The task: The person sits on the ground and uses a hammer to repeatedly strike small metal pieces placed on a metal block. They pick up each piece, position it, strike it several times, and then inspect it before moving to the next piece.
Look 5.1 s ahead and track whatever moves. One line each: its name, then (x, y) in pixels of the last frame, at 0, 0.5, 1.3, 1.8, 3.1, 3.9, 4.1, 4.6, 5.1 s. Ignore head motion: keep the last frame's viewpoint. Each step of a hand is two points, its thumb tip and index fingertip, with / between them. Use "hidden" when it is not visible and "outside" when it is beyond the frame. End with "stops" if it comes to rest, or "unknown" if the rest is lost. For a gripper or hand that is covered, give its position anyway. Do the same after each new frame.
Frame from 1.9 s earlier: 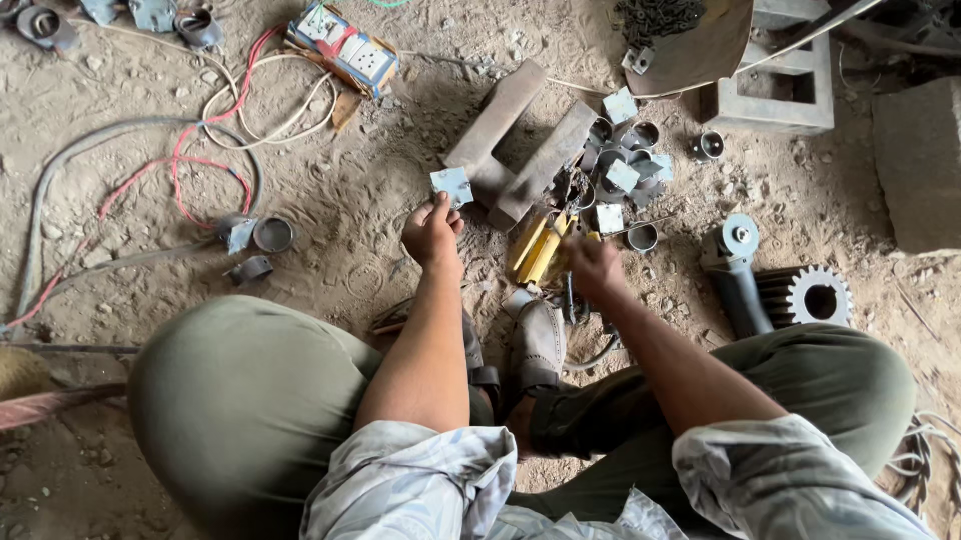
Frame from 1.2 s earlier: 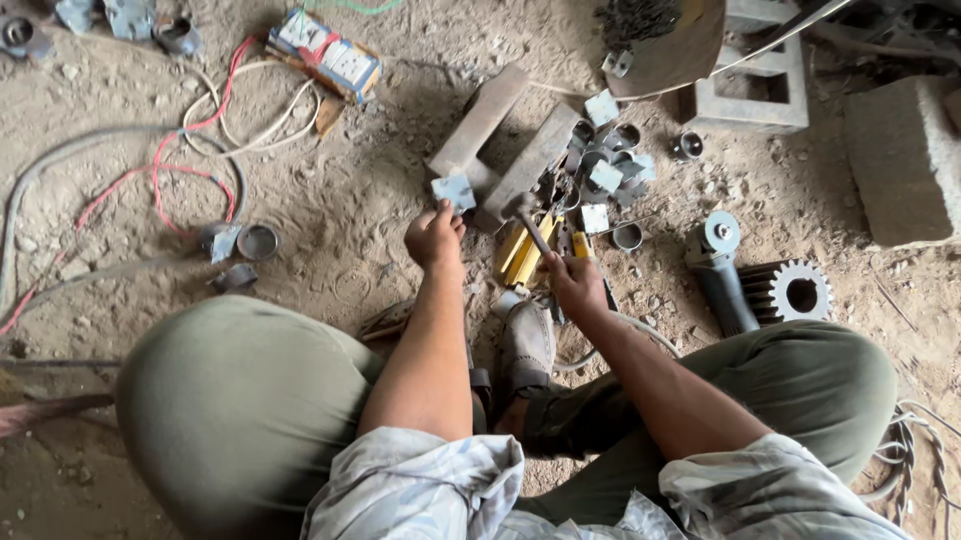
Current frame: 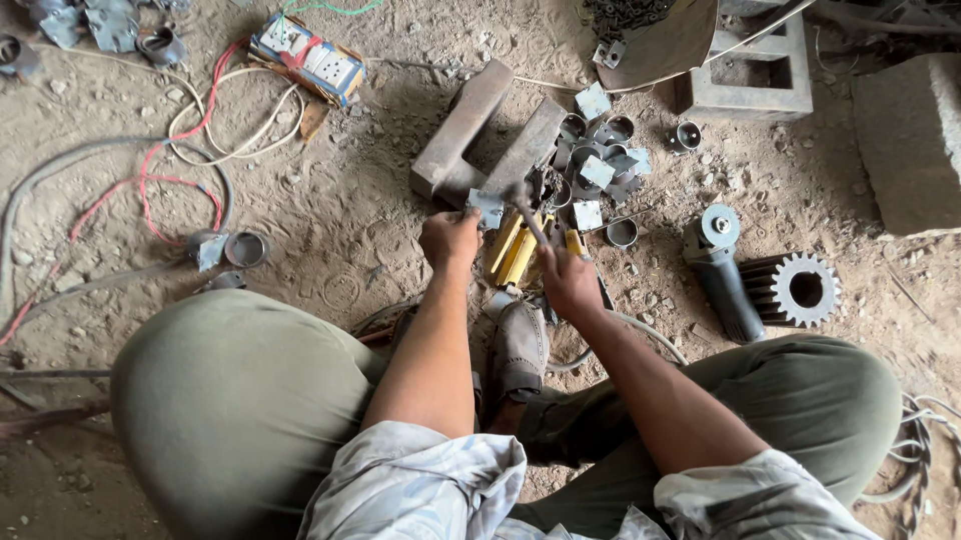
metal-handled hammer: (536, 231) (531, 212) (530, 195) (546, 200) (542, 218) (563, 190) (565, 175) (539, 202) (529, 202)
left hand: (474, 212)/(472, 225) (472, 215)/(470, 222) (477, 214)/(475, 226) (479, 214)/(476, 224) (475, 213)/(473, 223) (476, 208)/(467, 203) (476, 209)/(470, 210) stops
right hand: (544, 245)/(544, 274) (546, 235)/(541, 256) (544, 217)/(544, 246) (552, 222)/(554, 240) (553, 237)/(555, 259) (572, 220)/(564, 244) (570, 208)/(564, 220) (543, 228)/(552, 233) (539, 225)/(542, 247)

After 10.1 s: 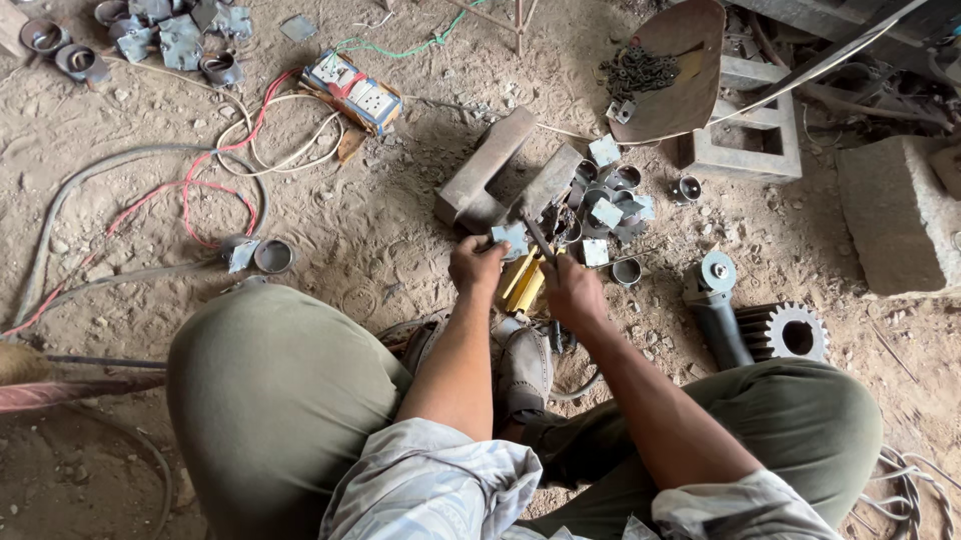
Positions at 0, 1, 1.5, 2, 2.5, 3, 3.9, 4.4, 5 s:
metal-handled hammer: (542, 243) (546, 242) (564, 199) (555, 229) (547, 249) (559, 234) (541, 250) (554, 234) (559, 216)
left hand: (503, 244)/(494, 243) (510, 241)/(491, 241) (503, 238)/(494, 236) (501, 239)/(492, 238) (499, 238)/(489, 237) (497, 238)/(486, 237) (504, 249)/(472, 240) (498, 240)/(485, 237) (498, 244)/(488, 239)
right hand: (548, 262)/(549, 275) (550, 267)/(555, 276) (565, 227)/(566, 248) (557, 248)/(556, 268) (549, 267)/(549, 288) (562, 257)/(560, 276) (543, 267)/(551, 285) (553, 245)/(557, 265) (562, 241)/(559, 262)

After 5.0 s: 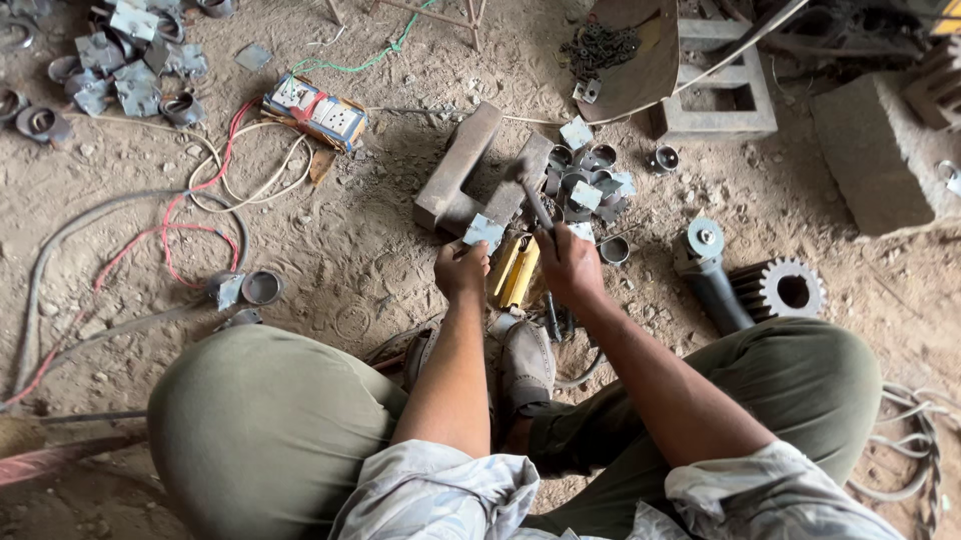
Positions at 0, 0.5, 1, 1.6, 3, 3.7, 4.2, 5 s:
metal-handled hammer: (538, 207) (545, 192) (532, 218) (526, 221) (537, 210) (560, 190) (540, 227) (531, 242)
right hand: (544, 232)/(546, 253) (545, 222)/(550, 236) (540, 239)/(545, 255) (539, 241)/(539, 256) (543, 232)/(547, 240) (561, 221)/(559, 235) (545, 251)/(550, 260) (535, 258)/(544, 271)

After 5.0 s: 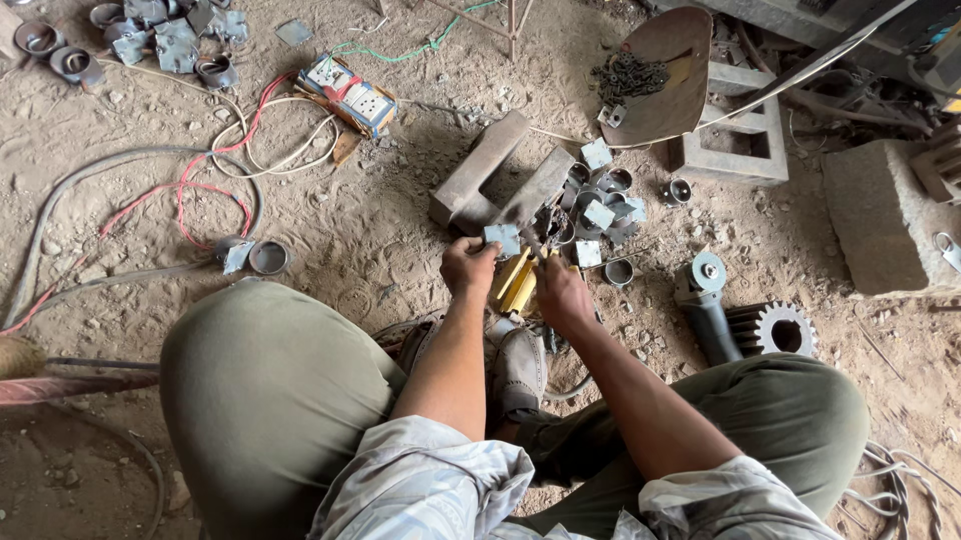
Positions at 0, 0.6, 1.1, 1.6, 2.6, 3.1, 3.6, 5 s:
metal-handled hammer: (536, 249) (538, 245) (547, 212) (560, 203) (533, 236) (539, 219) (549, 226) (552, 256)
steel ring with square plate: (502, 240) (503, 238) (502, 237) (502, 236) (502, 237) (483, 236) (497, 235) (480, 219)
left hand: (493, 246)/(485, 245) (496, 239)/(482, 245) (499, 248)/(488, 246) (499, 247)/(489, 244) (496, 247)/(492, 246) (478, 241)/(469, 242) (490, 243)/(482, 246) (476, 224)/(476, 226)
right hand: (538, 265)/(544, 279) (541, 270)/(546, 277) (559, 233)/(552, 251) (563, 230)/(559, 246) (536, 264)/(539, 260) (549, 239)/(538, 261) (550, 250)/(550, 264) (552, 269)/(551, 280)

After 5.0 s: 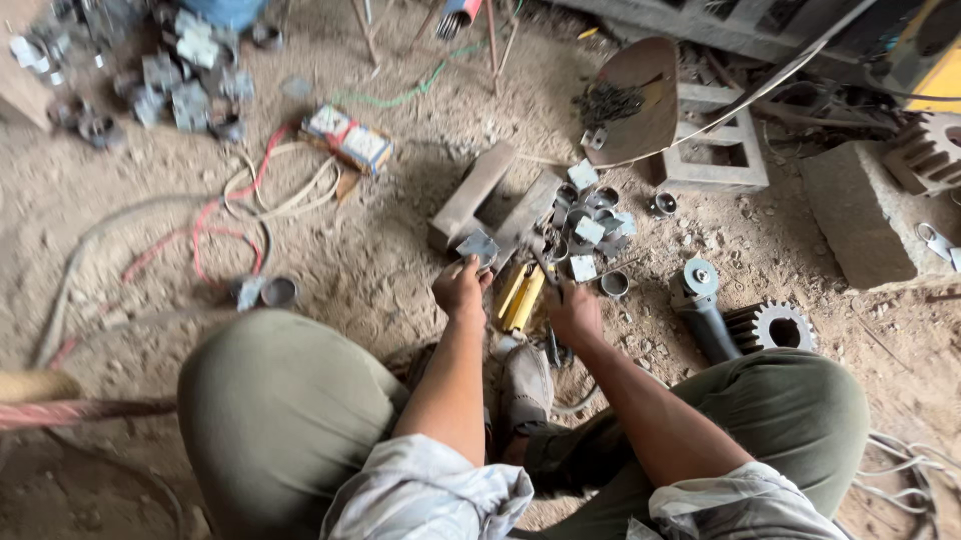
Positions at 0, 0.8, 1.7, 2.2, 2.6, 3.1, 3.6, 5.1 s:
metal-handled hammer: (550, 276) (543, 369) stops
steel ring with square plate: (478, 249) (514, 222) (519, 211) (535, 213) (542, 221) (539, 218) (542, 222) hidden
left hand: (474, 254)/(474, 256) (470, 143)/(549, 157) (454, 150)/(502, 154) (509, 213)/(512, 171) (513, 218)/(524, 187) (499, 204)/(524, 183) (508, 218)/(523, 191) (441, 245)/(409, 253)
right hand: (552, 288)/(553, 299) (579, 194)/(573, 163) (520, 259)/(544, 172) (535, 262)/(553, 175) (548, 267)/(560, 178) (550, 267)/(562, 181) (540, 310)/(545, 239) (518, 340)/(499, 306)

